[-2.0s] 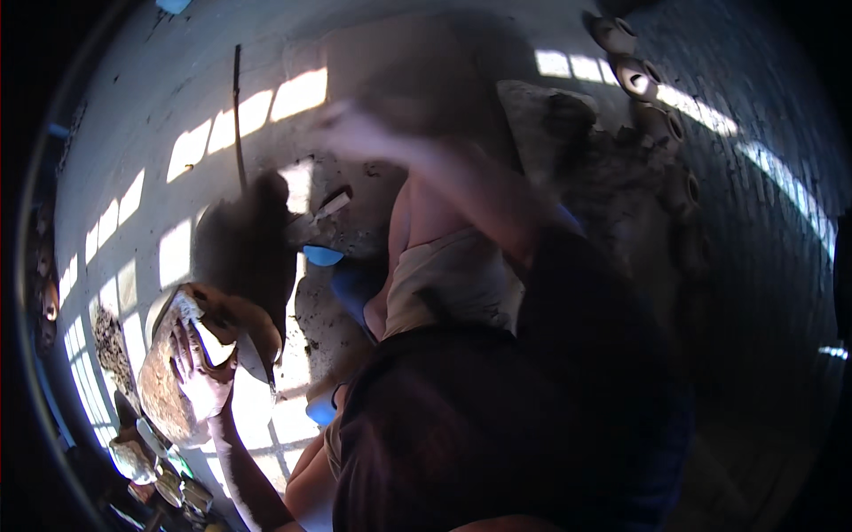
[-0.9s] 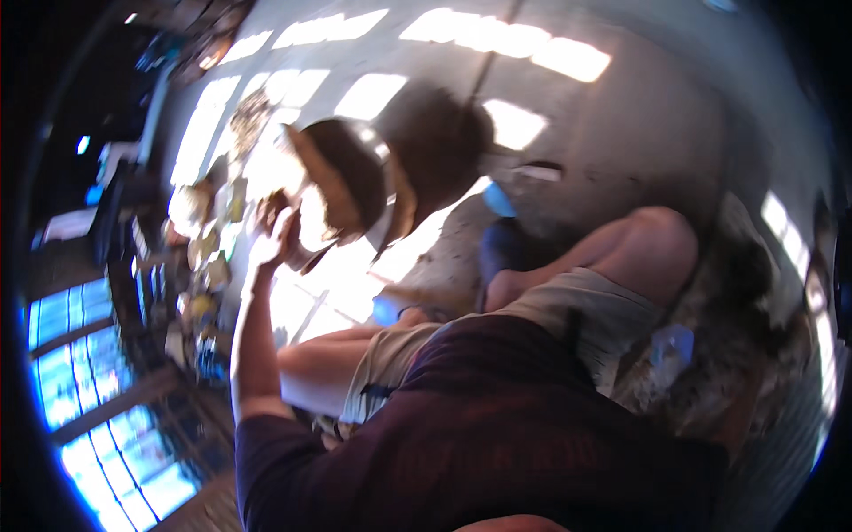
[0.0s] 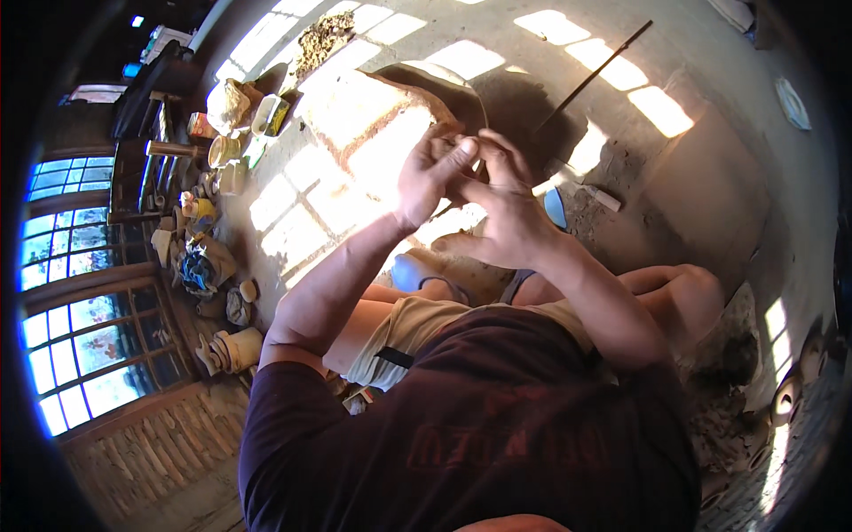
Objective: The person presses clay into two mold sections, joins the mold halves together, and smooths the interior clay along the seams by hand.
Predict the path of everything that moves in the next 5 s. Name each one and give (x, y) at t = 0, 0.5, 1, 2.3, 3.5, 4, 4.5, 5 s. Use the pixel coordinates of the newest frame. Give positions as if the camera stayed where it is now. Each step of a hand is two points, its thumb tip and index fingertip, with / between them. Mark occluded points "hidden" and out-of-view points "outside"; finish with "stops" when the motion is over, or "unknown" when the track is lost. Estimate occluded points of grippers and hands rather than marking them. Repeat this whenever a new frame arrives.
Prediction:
small lump of wet clay: (463, 149) (381, 123) (383, 125) (386, 130) (460, 201) (467, 192) (413, 150) (371, 122)
left hand: (464, 140)/(463, 130) (399, 137)/(385, 115) (398, 134)/(391, 114) (421, 158)/(395, 106) (446, 177)/(453, 146) (482, 202)/(481, 197) (441, 159)/(440, 188) (388, 121)/(376, 116)
right hand: (465, 197)/(463, 163) (421, 209)/(415, 191) (416, 202)/(415, 205) (451, 157)/(449, 153) (463, 224)/(466, 193) (474, 218)/(476, 185) (481, 198)/(487, 184) (455, 178)/(453, 156)

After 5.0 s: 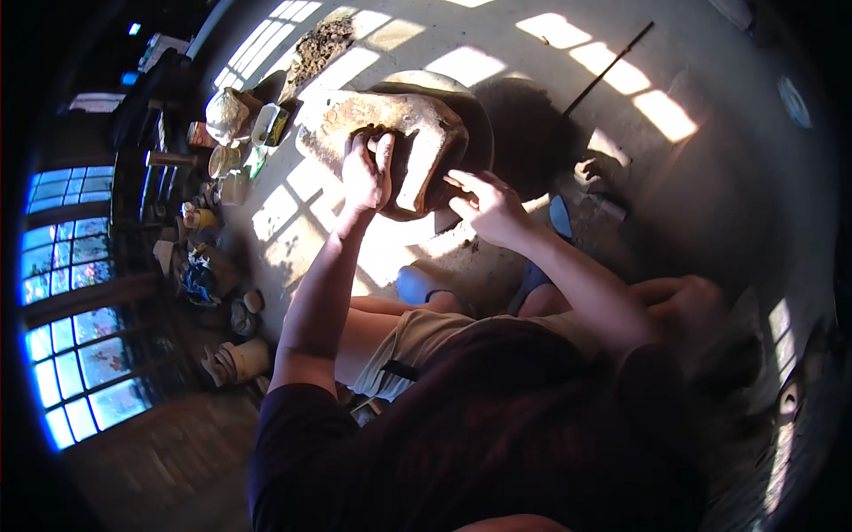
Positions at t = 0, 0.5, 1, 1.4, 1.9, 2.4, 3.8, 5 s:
small lump of wet clay: (373, 138) (365, 141) (367, 140) (368, 141) (369, 140) (435, 179) (364, 136) (363, 132)
left hand: (390, 138)/(378, 132) (381, 142)/(371, 132) (380, 143)/(372, 136) (387, 142)/(374, 132) (389, 160)/(367, 135) (442, 193)/(432, 165) (381, 134)/(365, 127) (374, 140)/(366, 130)
right hand: (460, 196)/(458, 173) (436, 229)/(432, 204) (419, 252)/(418, 218) (419, 239)/(416, 232) (427, 230)/(429, 230) (456, 222)/(460, 169) (458, 130)/(461, 104) (464, 159)/(468, 166)

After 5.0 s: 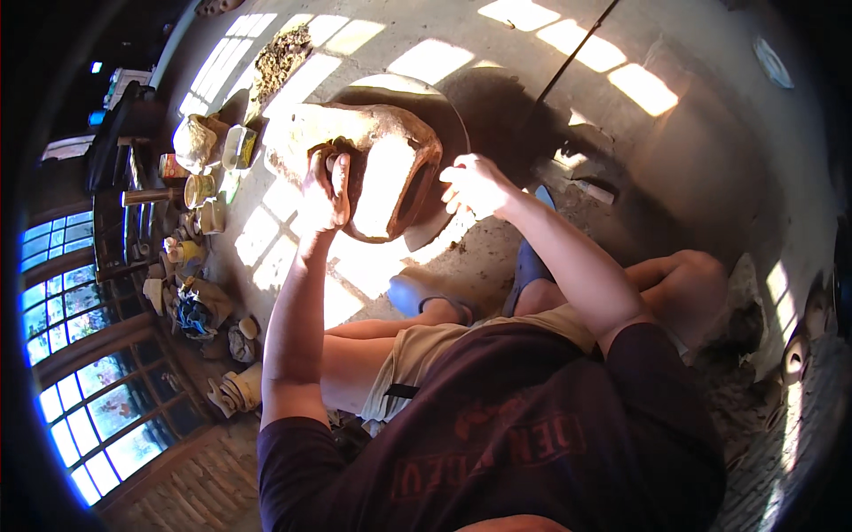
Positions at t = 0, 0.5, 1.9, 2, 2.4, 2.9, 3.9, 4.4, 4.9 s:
clay-stained plaster mold: (359, 162) (355, 160) (343, 173) (343, 173) (362, 161) stops
small lump of wet clay: (333, 152) (334, 152) (434, 216) (412, 198) (345, 148) (345, 145) stops
left hand: (345, 159)/(337, 148) (343, 162)/(336, 148) (434, 197)/(439, 225) (374, 159)/(390, 168) (355, 147)/(342, 142) stops
right hand: (444, 165)/(449, 172) (431, 186)/(431, 196) (456, 226)/(463, 208) (466, 180)/(475, 167) (441, 146)/(449, 135) (423, 149)/(428, 139) (427, 213)/(417, 188) (431, 172)/(436, 175) (428, 202)/(428, 192)

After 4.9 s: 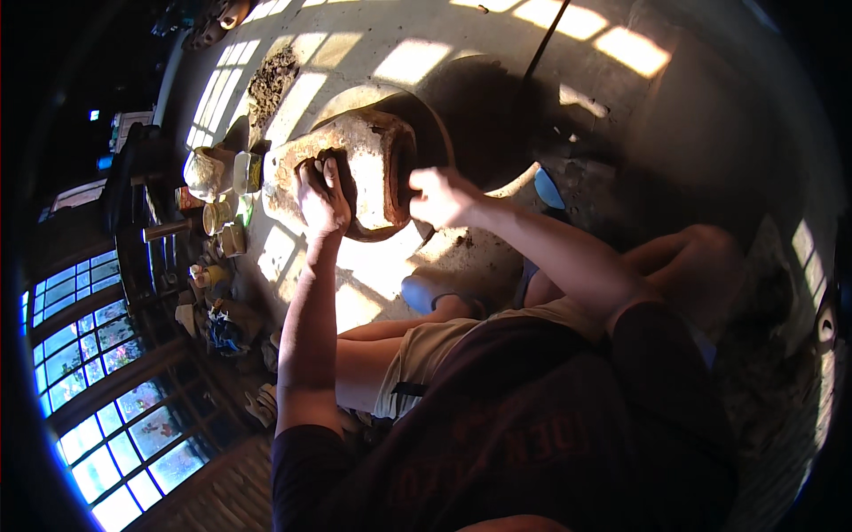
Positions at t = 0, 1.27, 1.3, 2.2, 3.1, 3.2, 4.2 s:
clay-stained plaster mold: (343, 173) (346, 167) (346, 167) (346, 172) (344, 176) (340, 177) (333, 189)
small lump of wet clay: (321, 162) (323, 159) (323, 159) (323, 161) (323, 169) (324, 170) (451, 255)
left hand: (332, 160)/(321, 158) (334, 155)/(320, 156) (334, 155)/(320, 155) (337, 162)/(322, 155) (337, 171)/(318, 159) (337, 173)/(317, 163) (451, 255)/(456, 265)
right hand: (415, 203)/(416, 192) (412, 166)/(427, 180) (411, 163)/(418, 178) (409, 218)/(420, 216) (425, 140)/(420, 148) (412, 173)/(416, 170) (459, 267)/(464, 257)

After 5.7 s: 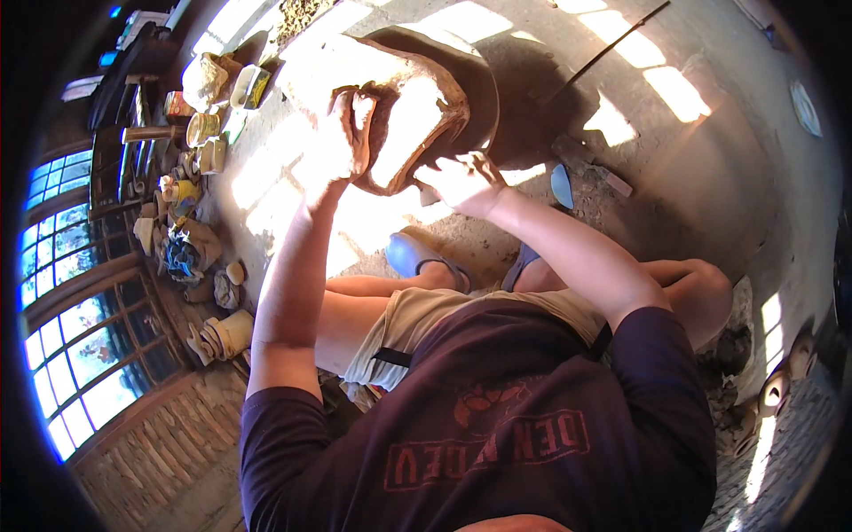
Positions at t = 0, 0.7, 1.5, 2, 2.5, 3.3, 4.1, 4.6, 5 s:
left hand: (366, 102)/(362, 91) (370, 94)/(359, 79) (378, 86)/(363, 83) (379, 88)/(365, 84) (380, 88)/(368, 84) (391, 105)/(385, 93) (384, 70)/(392, 81) (412, 63)/(400, 56) (413, 62)/(400, 56)
right hand: (431, 188)/(423, 178) (454, 193)/(448, 166) (465, 148)/(474, 150) (444, 135)/(438, 155) (468, 153)/(459, 145) (462, 152)/(463, 137) (499, 121)/(505, 112) (471, 96)/(469, 76) (471, 93)/(468, 86)

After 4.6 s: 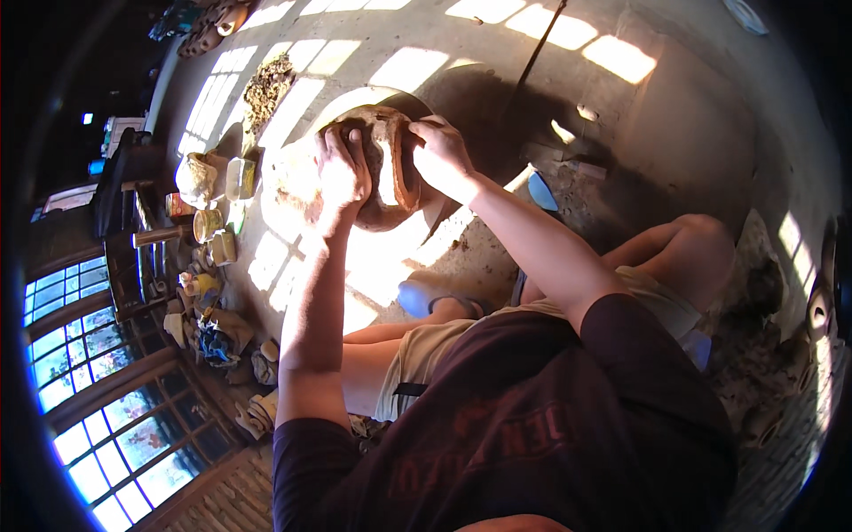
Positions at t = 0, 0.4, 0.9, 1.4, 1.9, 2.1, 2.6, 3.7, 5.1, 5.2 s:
right hand: (417, 142)/(409, 125) (418, 140)/(414, 134) (429, 152)/(433, 155) (432, 186)/(436, 180) (420, 181)/(429, 194) (414, 172)/(423, 183) (427, 219)/(418, 208) (416, 183)/(421, 194) (424, 195)/(425, 181) (430, 206)/(425, 189)

